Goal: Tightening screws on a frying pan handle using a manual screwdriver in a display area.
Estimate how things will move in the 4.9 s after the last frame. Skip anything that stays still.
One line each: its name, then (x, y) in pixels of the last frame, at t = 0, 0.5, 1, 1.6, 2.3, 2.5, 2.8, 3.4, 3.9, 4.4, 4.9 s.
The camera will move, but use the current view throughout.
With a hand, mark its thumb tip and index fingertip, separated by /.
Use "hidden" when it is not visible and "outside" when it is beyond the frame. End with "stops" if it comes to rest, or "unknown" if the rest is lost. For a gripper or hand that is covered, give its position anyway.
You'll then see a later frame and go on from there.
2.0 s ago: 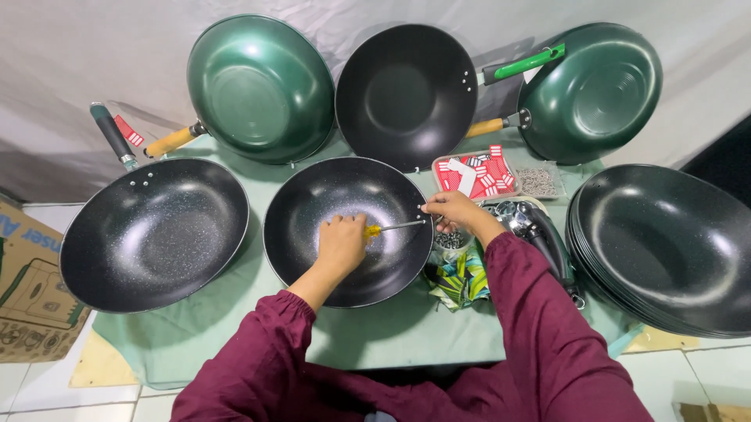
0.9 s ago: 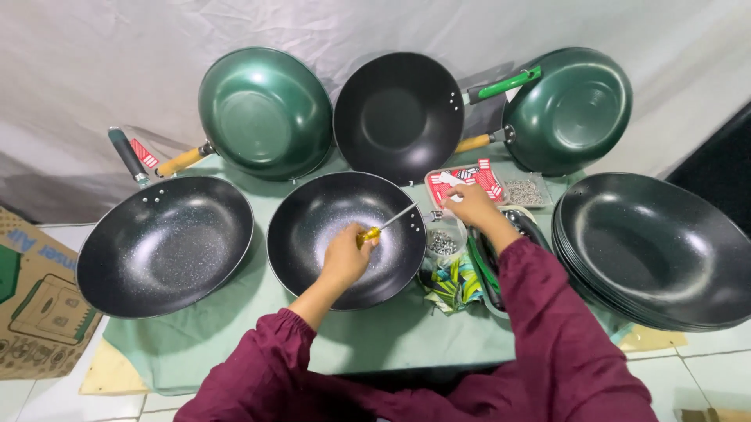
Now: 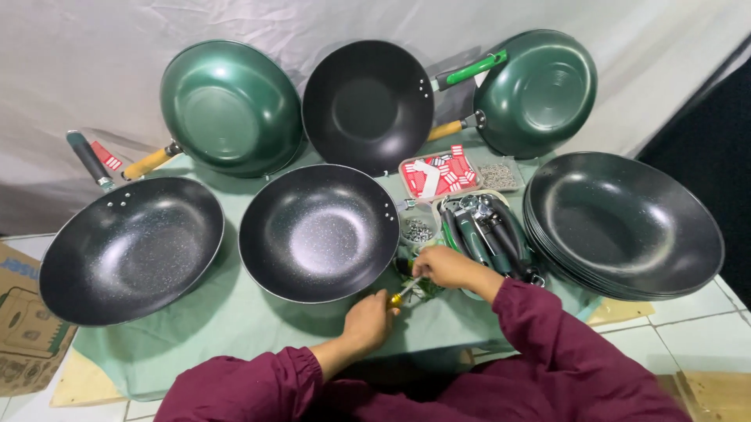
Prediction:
yellow-handled screwdriver: (399, 297) (401, 293) (423, 290) (426, 283) stops
left hand: (397, 311)/(386, 307) (402, 309)/(389, 306) (430, 303)/(416, 296) (432, 280)/(428, 277) (445, 160)/(451, 162) (458, 165)/(463, 168) (455, 168)/(460, 172) (447, 173)/(449, 178) (455, 192)/(455, 190) (465, 225)/(461, 217) (489, 238)/(486, 230)
right hand: (433, 269)/(417, 277) (428, 269)/(415, 270) (435, 266)/(429, 266) (455, 230)/(442, 225) (490, 152)/(487, 149) (486, 156)/(483, 154) (489, 156)/(485, 156) (481, 176)/(474, 180) (464, 183)/(466, 185) (479, 203)/(476, 204) (483, 212)/(482, 216)

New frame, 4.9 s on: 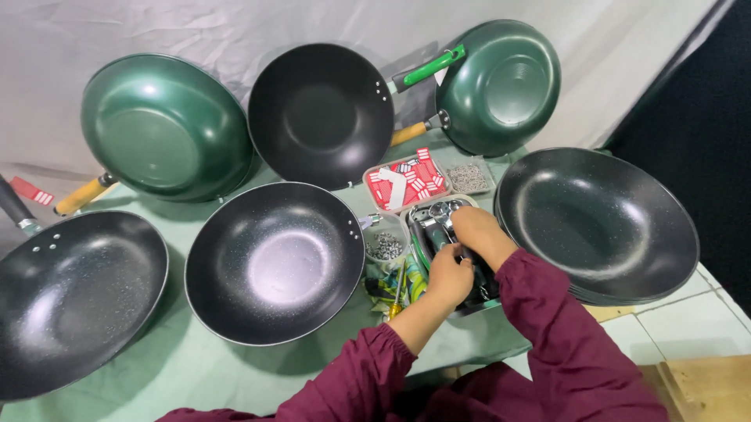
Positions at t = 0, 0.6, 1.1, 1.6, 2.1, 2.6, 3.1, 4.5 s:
black pan handle: (466, 257) (469, 256) (472, 257) (458, 219) (405, 211) (363, 178) (367, 176) (359, 184)
left hand: (468, 257)/(464, 248) (475, 267)/(469, 250) (478, 264)/(467, 249) (463, 246)/(447, 224) (412, 233)/(405, 217) (360, 204)/(348, 189) (367, 199)/(349, 182) (381, 210)/(367, 195)
right hand: (461, 226)/(461, 230) (465, 220)/(466, 220) (463, 233)/(463, 233) (450, 205)/(453, 194) (409, 198)/(398, 178) (388, 144)/(384, 130) (396, 147)/(390, 138) (354, 196)/(353, 154)

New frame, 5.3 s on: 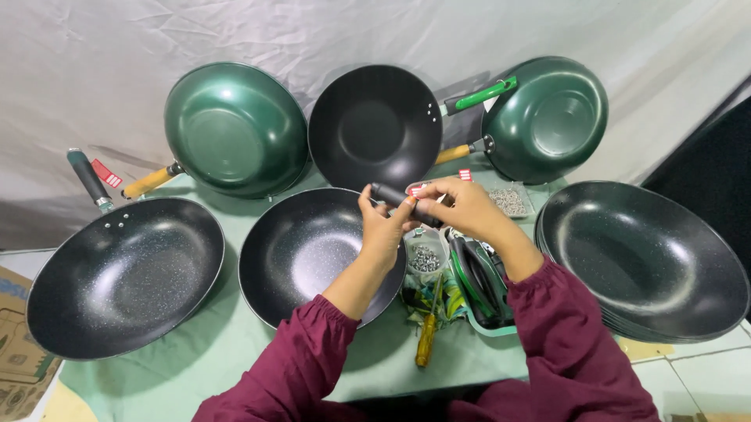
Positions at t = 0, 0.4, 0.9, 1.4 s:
black pan handle: (406, 205) (419, 196) (433, 196) (464, 213)
left hand: (413, 200)/(369, 190) (415, 202)/(397, 178) (417, 215)/(404, 193) (419, 243)/(414, 222)
right hand: (416, 202)/(417, 196) (418, 214)/(412, 189) (442, 209)/(433, 187) (480, 220)/(467, 207)

